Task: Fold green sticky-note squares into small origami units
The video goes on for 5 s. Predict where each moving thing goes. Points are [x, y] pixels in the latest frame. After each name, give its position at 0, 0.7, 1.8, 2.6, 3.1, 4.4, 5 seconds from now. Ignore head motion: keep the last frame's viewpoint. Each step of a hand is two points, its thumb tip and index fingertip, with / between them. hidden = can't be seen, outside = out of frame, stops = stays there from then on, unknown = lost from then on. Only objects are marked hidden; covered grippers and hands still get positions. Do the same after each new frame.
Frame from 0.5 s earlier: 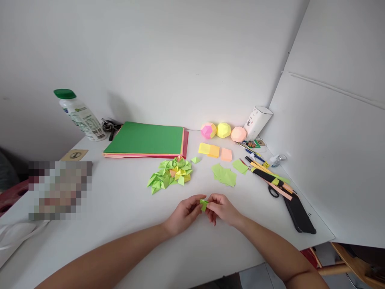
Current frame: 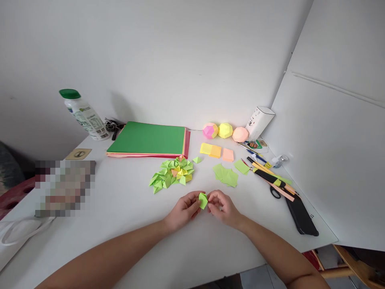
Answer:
left hand: [203, 199]/[206, 196] [205, 205]/[210, 200] [205, 208]/[211, 201] [207, 208]/[201, 210] [206, 204]/[200, 205] [205, 205]/[209, 198] [205, 210]/[210, 199]
right hand: [209, 206]/[209, 205] [206, 204]/[206, 207] [209, 212]/[209, 212] [208, 211]/[208, 214] [206, 206]/[210, 213] [206, 206]/[207, 209] [204, 211]/[209, 198]

